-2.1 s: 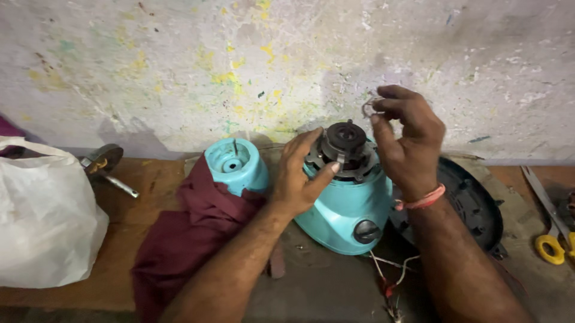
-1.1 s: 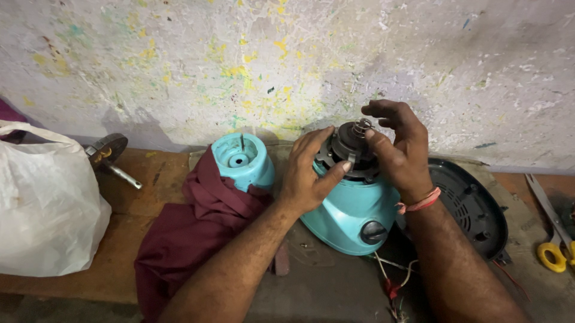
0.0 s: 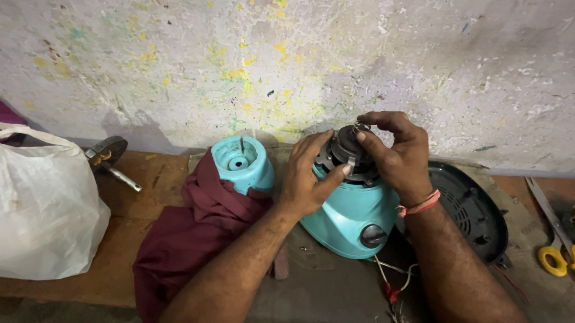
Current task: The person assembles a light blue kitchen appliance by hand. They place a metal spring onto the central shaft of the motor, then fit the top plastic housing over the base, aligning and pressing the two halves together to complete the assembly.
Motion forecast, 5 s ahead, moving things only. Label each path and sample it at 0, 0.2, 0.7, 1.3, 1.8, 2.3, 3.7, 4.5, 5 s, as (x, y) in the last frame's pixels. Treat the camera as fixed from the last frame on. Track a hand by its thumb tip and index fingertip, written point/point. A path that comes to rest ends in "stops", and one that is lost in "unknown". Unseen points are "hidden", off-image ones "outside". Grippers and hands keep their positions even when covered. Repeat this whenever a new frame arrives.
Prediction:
light blue plastic top housing: (242, 165) (242, 165) (242, 165) (242, 165) (260, 149) (275, 128) (318, 124) (373, 132) hidden
left hand: (346, 170)/(330, 131) (346, 169)/(331, 131) (345, 171)/(330, 132) (298, 144)/(281, 131) (267, 143)/(250, 137) (212, 107)/(238, 100) (234, 133)/(267, 130) (304, 187)/(275, 98) (297, 162)/(309, 110)
right hand: (361, 136)/(365, 120) (361, 136)/(366, 120) (359, 138)/(361, 122) (380, 135)/(386, 109) (399, 138)/(411, 112) (396, 140)/(404, 116) (377, 166)/(411, 129) (419, 188)/(437, 144) (386, 194)/(438, 125)

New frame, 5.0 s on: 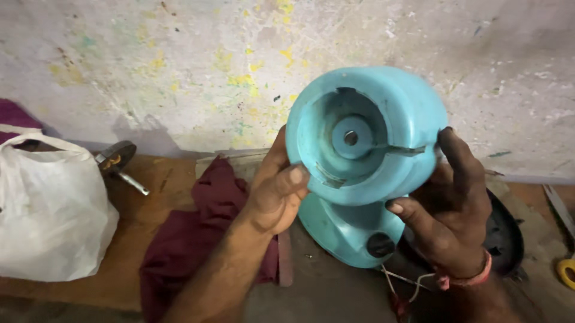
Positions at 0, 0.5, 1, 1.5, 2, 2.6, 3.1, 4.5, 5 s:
light blue plastic top housing: (368, 136) (391, 138) (374, 130) (365, 139) (365, 144) (367, 144) stops
left hand: (300, 172)/(314, 117) (340, 187)/(311, 114) (336, 165)/(316, 127) (338, 175)/(314, 129) (341, 181)/(319, 134) (344, 182)/(322, 133) (342, 182)/(319, 131) (342, 178)/(319, 134) (342, 177)/(317, 138)
right hand: (392, 206)/(448, 135) (371, 206)/(472, 126) (383, 185)/(428, 107) (383, 182)/(406, 105) (387, 183)/(406, 107) (388, 184)/(409, 106) (386, 187)/(411, 104) (387, 180)/(412, 105) (390, 177)/(414, 106)

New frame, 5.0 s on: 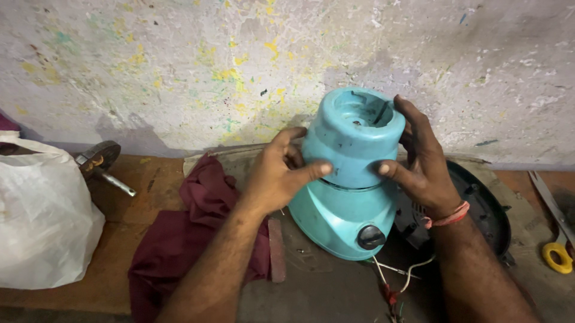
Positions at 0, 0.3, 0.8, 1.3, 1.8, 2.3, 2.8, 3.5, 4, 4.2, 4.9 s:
left hand: (329, 171)/(304, 132) (325, 150)/(294, 93) (353, 160)/(329, 99) (349, 162)/(325, 101) (342, 162)/(321, 102) (337, 161)/(323, 103) (337, 164)/(324, 103) (344, 156)/(321, 101) (358, 126)/(345, 90) (357, 122)/(354, 90) (375, 141)/(348, 94)
right hand: (376, 169)/(398, 98) (371, 171)/(398, 98) (369, 165)/(394, 104) (362, 169)/(386, 111) (364, 170)/(384, 110) (363, 166)/(386, 110) (365, 171)/(387, 109) (365, 171)/(388, 111) (391, 153)/(389, 110) (389, 153)/(386, 111) (383, 158)/(390, 109)

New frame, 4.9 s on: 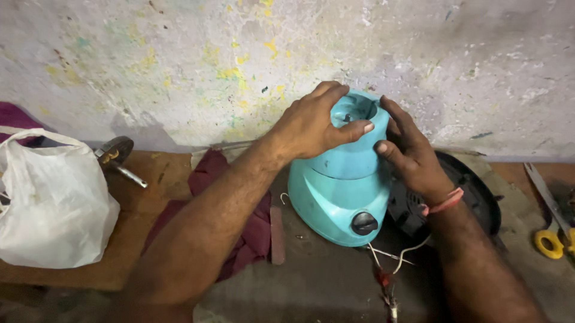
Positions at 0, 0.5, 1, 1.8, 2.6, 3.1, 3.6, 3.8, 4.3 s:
light blue plastic top housing: (350, 136) (356, 136) (357, 136) (352, 115) (349, 112) (351, 109) (365, 108) (364, 110) (353, 100)
turquoise mixer base with motor and black knob: (339, 206) (339, 206) (340, 204) (339, 183) (337, 176) (339, 175) (342, 178) (348, 179) (344, 166)
left hand: (368, 129)/(343, 86) (370, 130)/(343, 85) (370, 128)/(344, 85) (369, 91)/(342, 69) (367, 83)/(344, 66) (372, 83)/(346, 67) (393, 77)/(370, 84) (388, 75)/(368, 88) (352, 66)/(350, 88)
right hand: (376, 145)/(383, 99) (343, 250)/(365, 196) (340, 252)/(374, 183) (350, 233)/(363, 199) (342, 219)/(343, 189) (352, 212)/(349, 182) (357, 213)/(348, 195) (360, 220)/(351, 200) (382, 213)/(352, 172)

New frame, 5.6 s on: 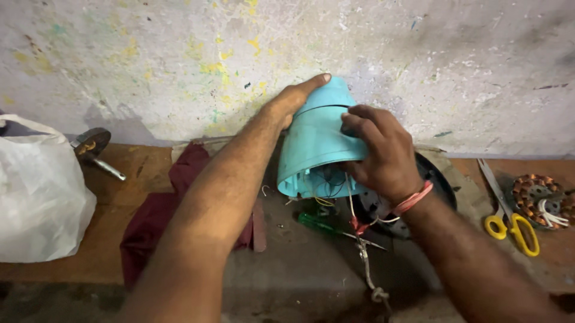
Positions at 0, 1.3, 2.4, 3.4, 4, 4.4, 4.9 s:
light blue plastic top housing: (327, 94) (326, 104) (315, 107) hidden hidden hidden hidden
turquoise mixer base with motor and black knob: (322, 151) (328, 163) (331, 162) (335, 165) stops
green-handled screwdriver: (331, 229) (331, 229) (331, 229) (331, 229) (334, 234) (364, 235) (306, 173)
left hand: (326, 77)/(323, 95) (313, 101)/(321, 111) (296, 168)/(294, 125) (289, 162)/(286, 135) (289, 159)/(283, 132) stops
right hand: (342, 156)/(345, 117) (340, 152)/(357, 122) (331, 133)/(353, 113) (336, 133)/(365, 98) (318, 247)/(312, 234) (360, 266)/(348, 244) (316, 199)/(313, 188)

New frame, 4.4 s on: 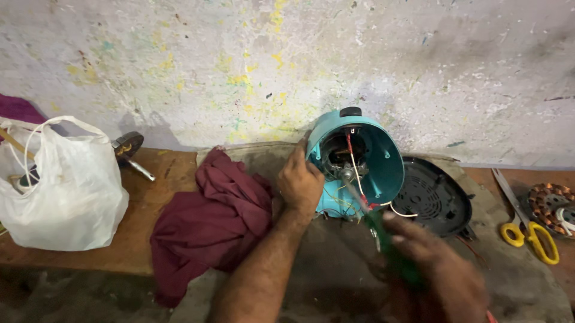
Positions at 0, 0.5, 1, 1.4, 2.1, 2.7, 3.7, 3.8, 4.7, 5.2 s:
green-handled screwdriver: (379, 229) (327, 171) (328, 171) (329, 169) (328, 170) (327, 169) (331, 162) (333, 160) (487, 196) (483, 210)
right hand: (376, 258)/(365, 236) (336, 193)/(334, 183) (333, 189)/(331, 182) (333, 187)/(332, 182) (332, 187)/(331, 179) (328, 185)/(328, 169) (332, 181)/(335, 163) (334, 177)/(336, 160) (496, 205)/(499, 205) (342, 188)/(331, 163)

